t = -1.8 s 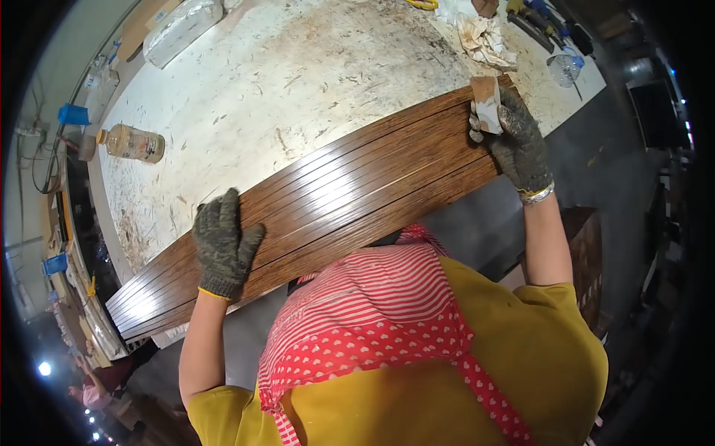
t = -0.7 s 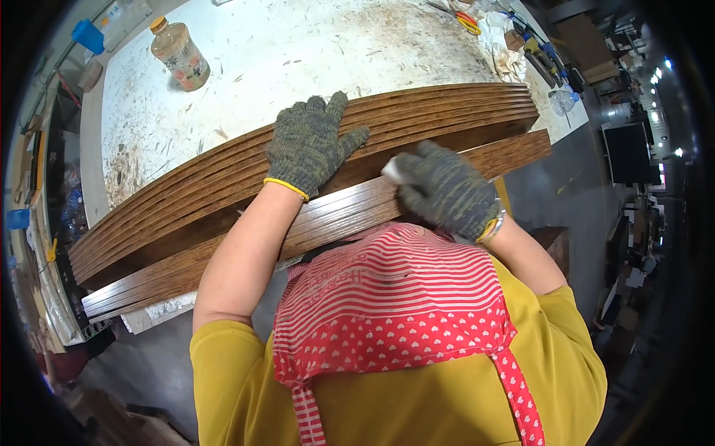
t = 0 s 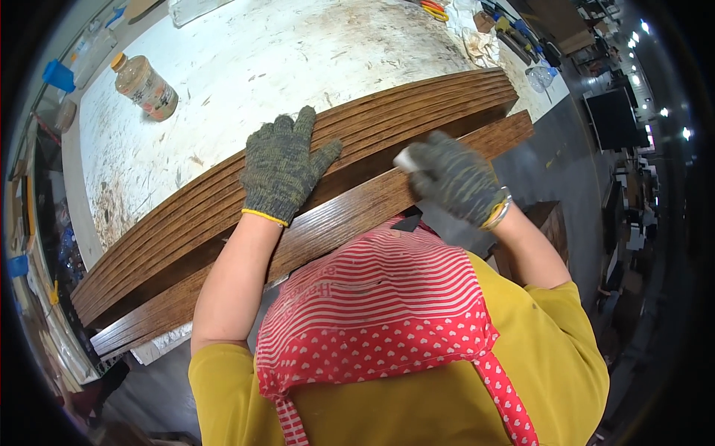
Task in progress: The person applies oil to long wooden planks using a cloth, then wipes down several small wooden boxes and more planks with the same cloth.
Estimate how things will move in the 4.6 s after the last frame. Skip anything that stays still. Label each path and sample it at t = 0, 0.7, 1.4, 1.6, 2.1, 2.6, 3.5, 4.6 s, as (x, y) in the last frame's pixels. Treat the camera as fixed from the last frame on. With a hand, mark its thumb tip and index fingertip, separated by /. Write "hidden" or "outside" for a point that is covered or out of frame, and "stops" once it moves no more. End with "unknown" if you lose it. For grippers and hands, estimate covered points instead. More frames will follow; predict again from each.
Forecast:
bundle of long brown wooden planks: (307, 178) (334, 167) (340, 164) (338, 165) (336, 165) (338, 165) (328, 168) (306, 180)
small folded sandpaper piece: (407, 159) (425, 156) (480, 128) (452, 143) (446, 150) (443, 150) (426, 148) (390, 166)
right hand: (416, 175)/(419, 161) (434, 175)/(437, 156) (483, 138)/(490, 129) (455, 158)/(462, 147) (449, 171)/(453, 150) (450, 167)/(454, 154) (444, 159)/(427, 137) (414, 174)/(387, 156)

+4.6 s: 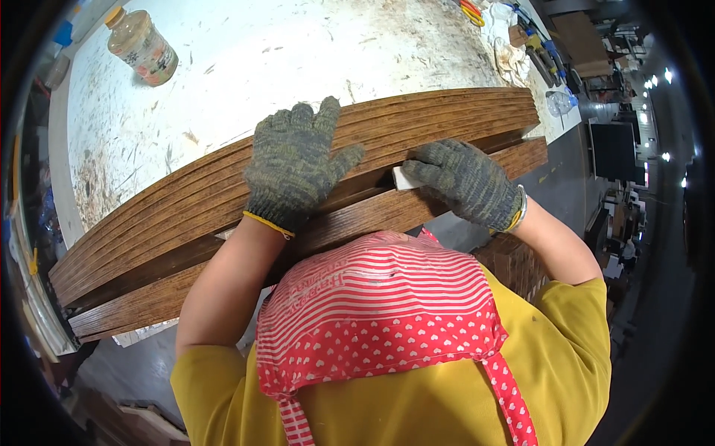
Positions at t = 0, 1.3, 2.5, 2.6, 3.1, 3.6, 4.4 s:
bundle of long brown wooden planks: (313, 178) (336, 169) (358, 166) (363, 165) (356, 165) (338, 166) (338, 166)
small folded sandpaper piece: (406, 177) (408, 180) (512, 149) (511, 151) (434, 186) (434, 174) (450, 172)
right hand: (429, 189)/(406, 166) (417, 204)/(416, 183) (512, 165)/(516, 155) (513, 164)/(517, 153) (435, 205)/(438, 186) (438, 197)/(433, 170) (451, 191)/(454, 163)

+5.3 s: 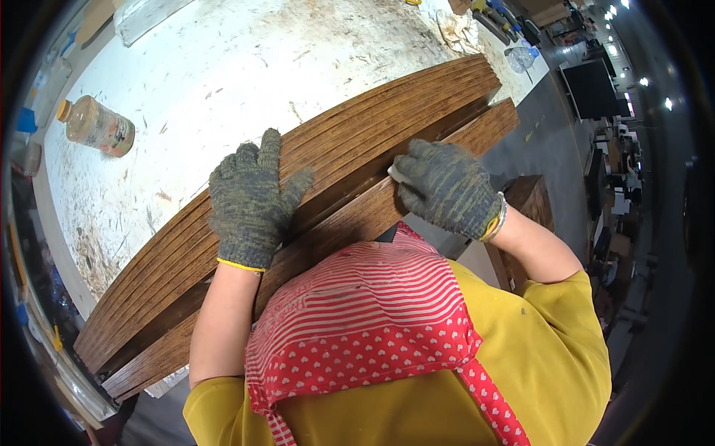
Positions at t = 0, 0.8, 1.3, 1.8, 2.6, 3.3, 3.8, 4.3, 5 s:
small folded sandpaper piece: (395, 172) (404, 174) (385, 181) (385, 176) (459, 135) (418, 155) (444, 137) (435, 142) (417, 155)
right hand: (402, 193)/(395, 168) (417, 191)/(412, 166) (400, 193)/(400, 177) (391, 199)/(392, 186) (461, 152)/(461, 132) (423, 181)/(418, 158) (457, 144)/(452, 119) (447, 151)/(436, 129) (429, 163)/(415, 143)

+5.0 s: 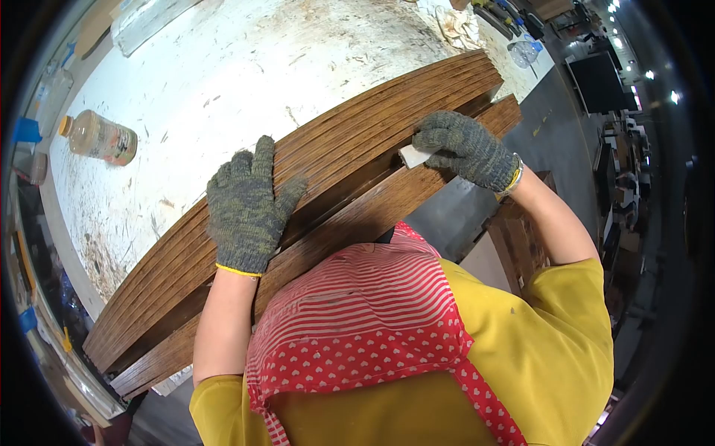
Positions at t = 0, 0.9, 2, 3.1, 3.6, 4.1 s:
bundle of long brown wooden planks: (298, 193) (298, 191) (340, 186) (350, 181) (260, 241) (342, 172)
small folded sandpaper piece: (414, 155) (376, 179) (500, 141) (508, 147) (512, 115) (444, 15)
left hand: (295, 180)/(261, 144) (298, 179)/(262, 142) (293, 205)/(267, 168) (284, 198)/(254, 166) (302, 183)/(259, 165) (282, 193)/(251, 174)
right hand: (427, 163)/(412, 143) (404, 177)/(388, 163) (511, 152)/(497, 138) (517, 156)/(497, 134) (526, 124)/(500, 104) (455, 23)/(448, 13)

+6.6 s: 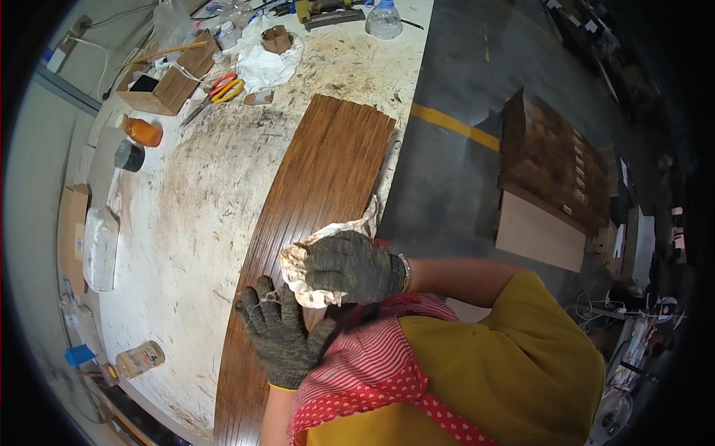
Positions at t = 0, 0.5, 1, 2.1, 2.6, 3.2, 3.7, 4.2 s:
bundle of long brown wooden planks: (285, 284) (286, 275) (283, 268) (249, 324) (238, 388) (245, 367) stops
stained white cloth: (318, 263) (423, 115) (428, 168) (362, 228) (238, 228) (172, 255) (102, 381) (136, 387)
left hand: (329, 320)/(282, 282) (323, 328)/(284, 292) (312, 319)/(269, 284) (242, 264)/(213, 243) (171, 345)/(174, 338) (150, 352)/(147, 346) (157, 392)/(141, 387) (143, 336)/(127, 319)
right hand: (323, 297)/(293, 274) (418, 107)/(413, 99) (424, 140)/(416, 142) (368, 162)/(345, 168) (267, 129)/(246, 139) (181, 143)/(172, 144) (91, 266)/(83, 250) (104, 300)/(102, 285)

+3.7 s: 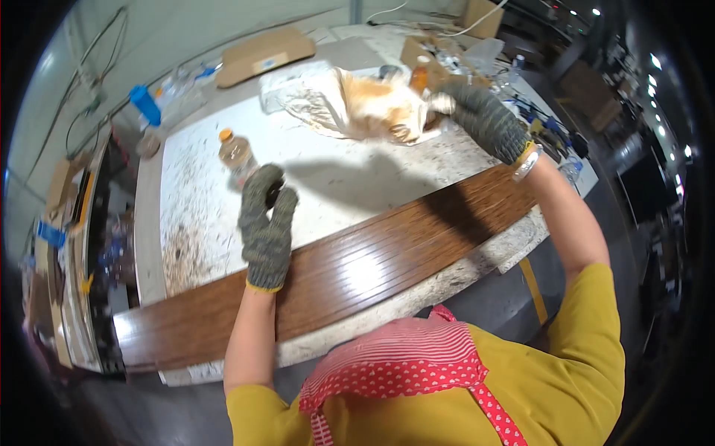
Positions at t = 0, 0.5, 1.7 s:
stained white cloth: (363, 108) (408, 161) (403, 157)
left hand: (293, 191)/(280, 169) (378, 155)/(367, 133) (321, 107)/(299, 87)
right hand: (452, 94)/(443, 81) (430, 109)/(416, 102) (450, 113)/(444, 114)

